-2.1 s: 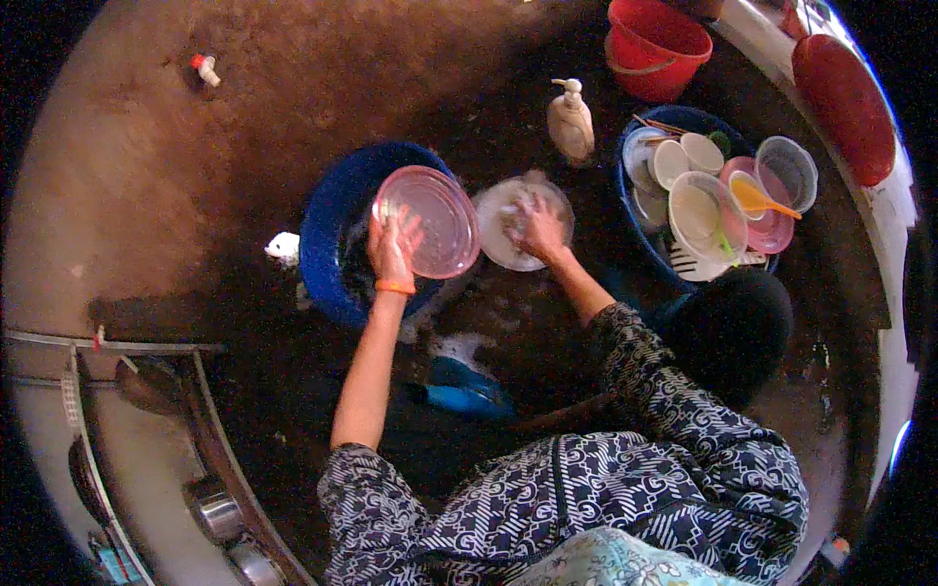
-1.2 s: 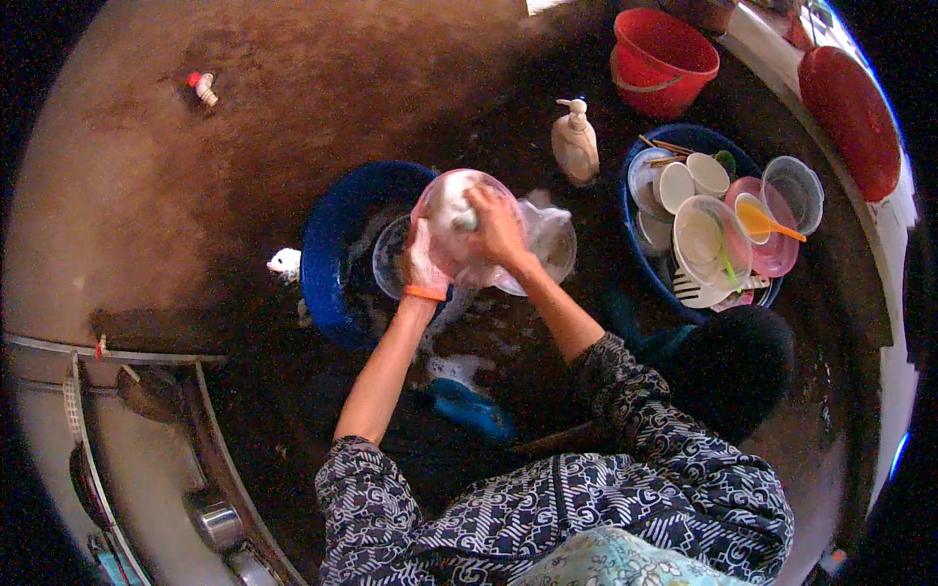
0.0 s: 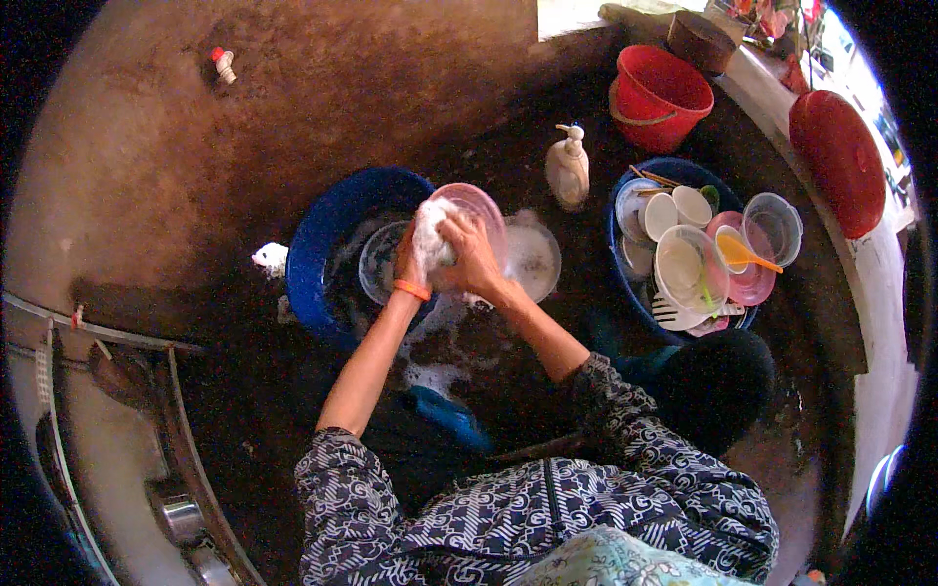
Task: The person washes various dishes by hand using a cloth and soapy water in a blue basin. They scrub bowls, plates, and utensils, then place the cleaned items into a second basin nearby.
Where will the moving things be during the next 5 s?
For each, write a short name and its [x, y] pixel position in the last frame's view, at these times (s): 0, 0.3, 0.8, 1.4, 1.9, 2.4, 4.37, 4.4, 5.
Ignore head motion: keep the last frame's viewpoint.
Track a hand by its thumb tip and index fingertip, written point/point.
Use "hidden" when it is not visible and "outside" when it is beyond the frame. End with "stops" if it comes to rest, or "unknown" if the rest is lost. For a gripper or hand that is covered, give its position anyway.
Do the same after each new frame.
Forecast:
pink translucent plastic lid: [463, 234] [463, 232] [452, 191] [423, 231] [421, 235] [463, 244] [486, 297] [484, 294] [474, 252]
white soapy dishcloth: [434, 234] [497, 191] [512, 213] [491, 246] [504, 261] [486, 194] [473, 224] [471, 224] [494, 208]
left hand: [429, 215]/[433, 201] [426, 215]/[426, 194] [391, 192]/[391, 186] [390, 212]/[407, 200] [391, 215]/[396, 199] [408, 226]/[432, 193] [453, 247]/[469, 239] [458, 250]/[471, 237] [456, 245]/[454, 209]
right hand: [442, 268]/[440, 228] [487, 203]/[510, 169] [504, 205]/[517, 188] [487, 258]/[495, 233] [499, 269]/[507, 249] [486, 208]/[500, 178] [466, 242]/[473, 213] [466, 238]/[473, 209] [493, 223]/[501, 197]

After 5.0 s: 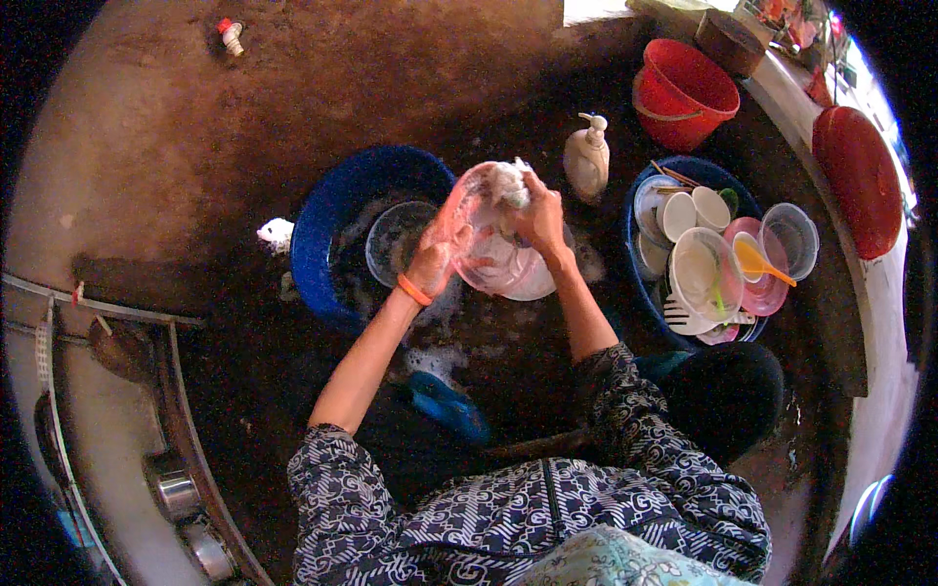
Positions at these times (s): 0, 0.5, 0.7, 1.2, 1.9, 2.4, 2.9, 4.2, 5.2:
pink translucent plastic lid: [487, 229] [487, 234] [484, 242] [373, 220] [416, 235] [404, 243] stops
white soapy dishcloth: [507, 188] [456, 213] [487, 201] [526, 243] [526, 243] [526, 243] [526, 243] [494, 217] [486, 226]
clear ribbed plastic bowl: [706, 274] [706, 274] [706, 274] [706, 274] [707, 264] [677, 207] [488, 228] [453, 230] [494, 240]
left hand: [467, 222]/[467, 186] [438, 204]/[457, 194] [451, 216]/[460, 194] [343, 209]/[343, 200] [412, 196]/[407, 192] [454, 208]/[457, 209] [441, 214]/[440, 209] [434, 215]/[420, 205] [457, 210]/[481, 212]
right hand: [505, 202]/[515, 177] [458, 252]/[454, 213] [490, 219]/[493, 187] [528, 244]/[533, 216] [650, 239]/[668, 240] [609, 198]/[613, 186] [436, 266]/[439, 260] [503, 225]/[506, 213] [477, 240]/[480, 207]

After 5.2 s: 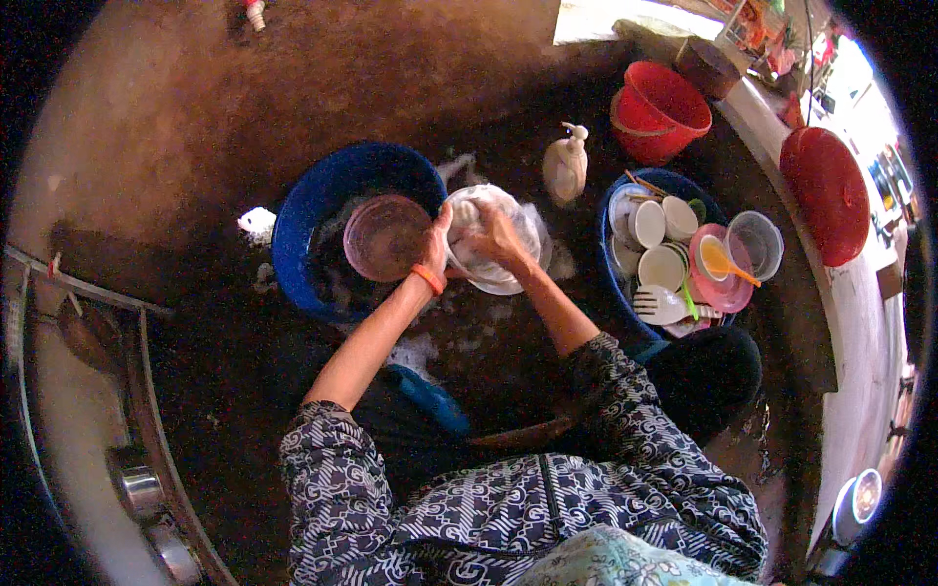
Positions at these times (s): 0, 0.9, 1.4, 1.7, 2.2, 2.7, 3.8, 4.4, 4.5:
white soapy dishcloth: [469, 223] [480, 204] [490, 234] [500, 196] [506, 256] [472, 197] [531, 179] [448, 217] [433, 213]
clear ribbed plastic bowl: [481, 231] [475, 250] [471, 196] [476, 258] [474, 223] [488, 213] [478, 242] [403, 192] [416, 197]
left hand: [443, 206]/[463, 211] [467, 224]/[470, 205] [473, 226]/[447, 170] [470, 235]/[465, 200] [458, 207]/[442, 176] [454, 196]/[458, 186] [444, 218]/[457, 220] [441, 197]/[458, 188] [443, 207]/[458, 199]
right hand: [461, 234]/[465, 203] [482, 216]/[489, 181] [469, 226]/[468, 213] [492, 218]/[503, 187] [487, 238]/[491, 219] [458, 210]/[469, 182] [532, 170]/[517, 170] [444, 238]/[450, 195] [431, 245]/[420, 207]

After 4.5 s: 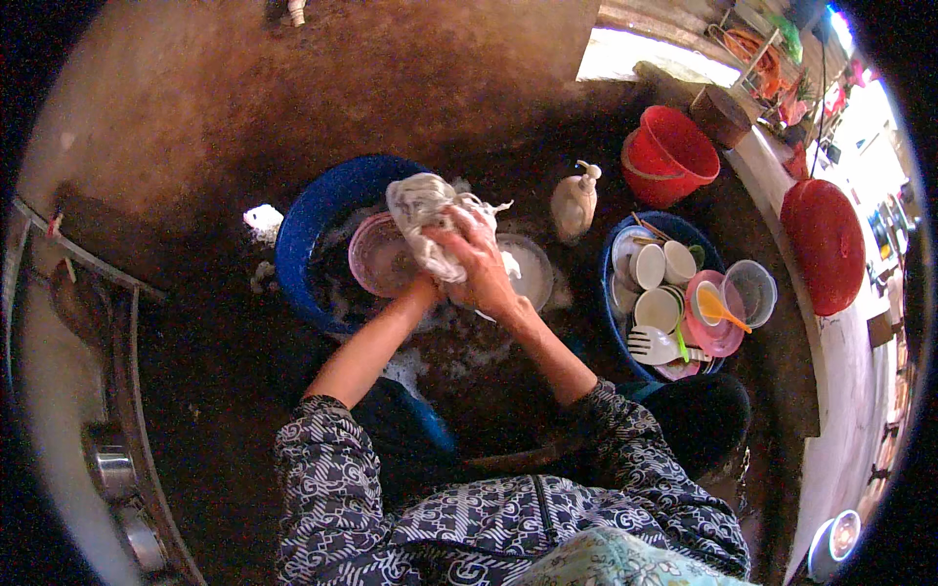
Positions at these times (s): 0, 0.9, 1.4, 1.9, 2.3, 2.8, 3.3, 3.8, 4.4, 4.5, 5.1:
white soapy dishcloth: [444, 234] [475, 249] [485, 228] [501, 224] [452, 250] [508, 243] [512, 278] stops
clear ribbed plastic bowl: [428, 217] [414, 210] [427, 223] [438, 229] [436, 223] [464, 265] [374, 222] [390, 245] stops
small white bowl: [655, 311] [655, 311] [655, 311] [655, 311] [655, 311] [655, 311] [655, 311] [657, 309] [572, 209] [506, 230] [442, 270]
left hand: [452, 229]/[467, 223] [441, 217]/[454, 211] [445, 228]/[457, 222] [457, 237]/[468, 231] [453, 240]/[463, 234] [448, 255]/[455, 247] [369, 250]/[373, 246] [426, 252]/[429, 253] [476, 251]/[478, 256] [462, 237]/[479, 244] [420, 264]/[422, 256]
right hand: [439, 266]/[433, 228] [465, 247]/[480, 210] [485, 227]/[491, 190] [501, 226]/[514, 189] [447, 269]/[440, 228] [500, 232]/[494, 198] [551, 252]/[568, 237] [625, 300]/[636, 304] [565, 229]/[565, 223] [502, 258]/[499, 247] [501, 295]/[496, 284]

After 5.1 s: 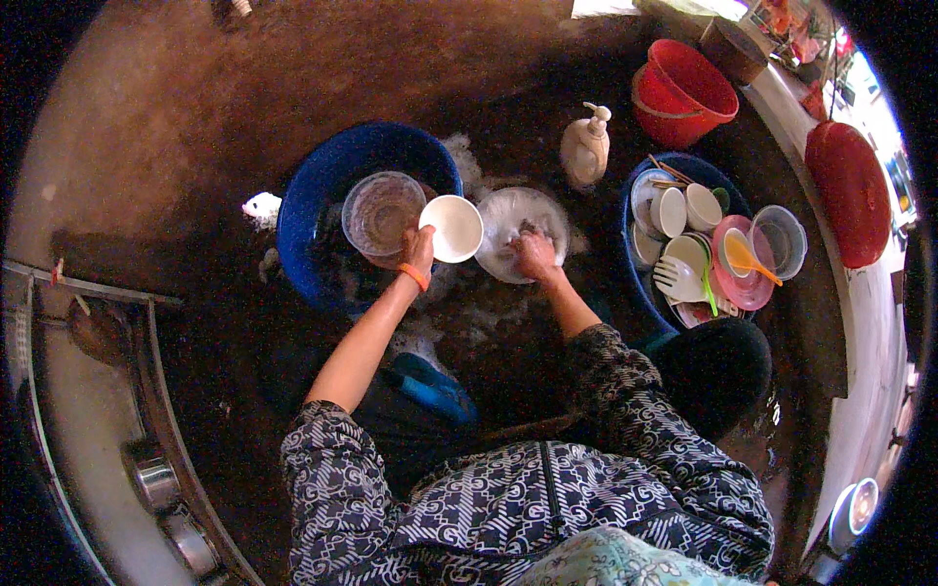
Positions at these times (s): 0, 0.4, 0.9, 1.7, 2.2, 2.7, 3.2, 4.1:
white soapy dishcloth: [525, 234] [534, 206] [522, 181] [530, 241] [552, 227] [497, 189] [537, 200] [486, 217]
small white bowl: [450, 229] [489, 236] [512, 242] [518, 196] [504, 184] [459, 150] [496, 176] [484, 223]
left hand: [429, 226]/[432, 218] [472, 221]/[479, 209] [503, 216]/[517, 202] [502, 190]/[509, 185] [488, 179]/[496, 172] [444, 148]/[451, 138] [478, 172]/[487, 164] [476, 186]/[490, 186]
right hand: [516, 251]/[511, 241] [542, 186]/[535, 182] [517, 173]/[512, 169] [522, 211]/[521, 198] [566, 235]/[558, 224] [556, 289]/[552, 289] [516, 216]/[525, 195] [494, 223]/[477, 173]

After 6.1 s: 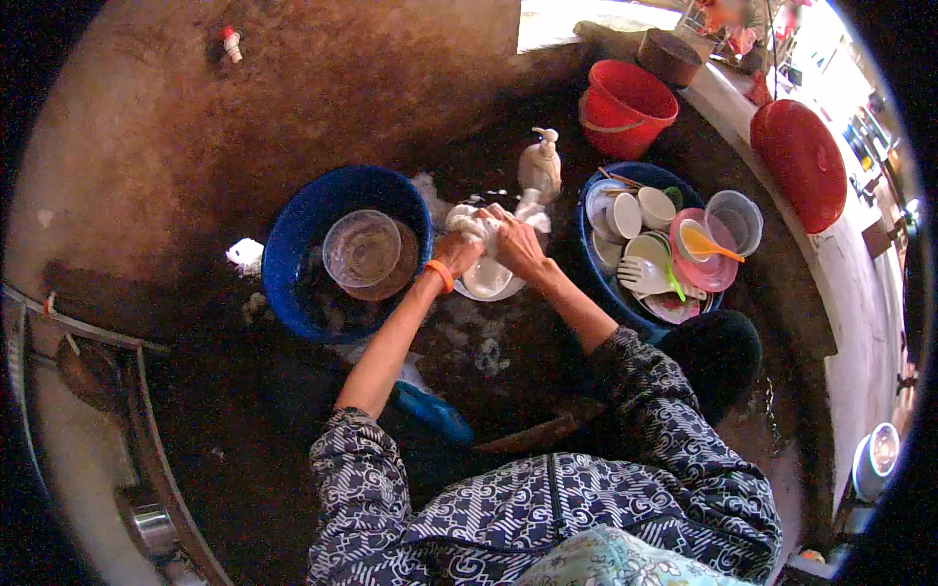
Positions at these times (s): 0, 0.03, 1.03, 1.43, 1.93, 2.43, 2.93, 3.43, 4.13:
white soapy dishcloth: [476, 227] [477, 225] [466, 221] [502, 217] [493, 218] [492, 237] [500, 217] [465, 217] [486, 206]
small white bowl: [485, 268] [485, 268] [472, 253] [482, 233] [482, 249] [480, 207] [479, 221] [462, 233] [470, 233]
left hand: [479, 237]/[479, 230] [480, 238]/[480, 233] [450, 218]/[463, 217] [485, 216]/[474, 208] [486, 235]/[481, 232] [489, 221]/[467, 193] [474, 211]/[467, 196] [457, 206]/[449, 207] [447, 202]/[460, 212]
right hand: [491, 238]/[485, 209] [490, 241]/[483, 210] [465, 253]/[458, 206] [500, 232]/[507, 217] [492, 236]/[495, 209] [476, 243]/[479, 213] [481, 223]/[486, 212] [454, 248]/[452, 232] [499, 231]/[505, 210]

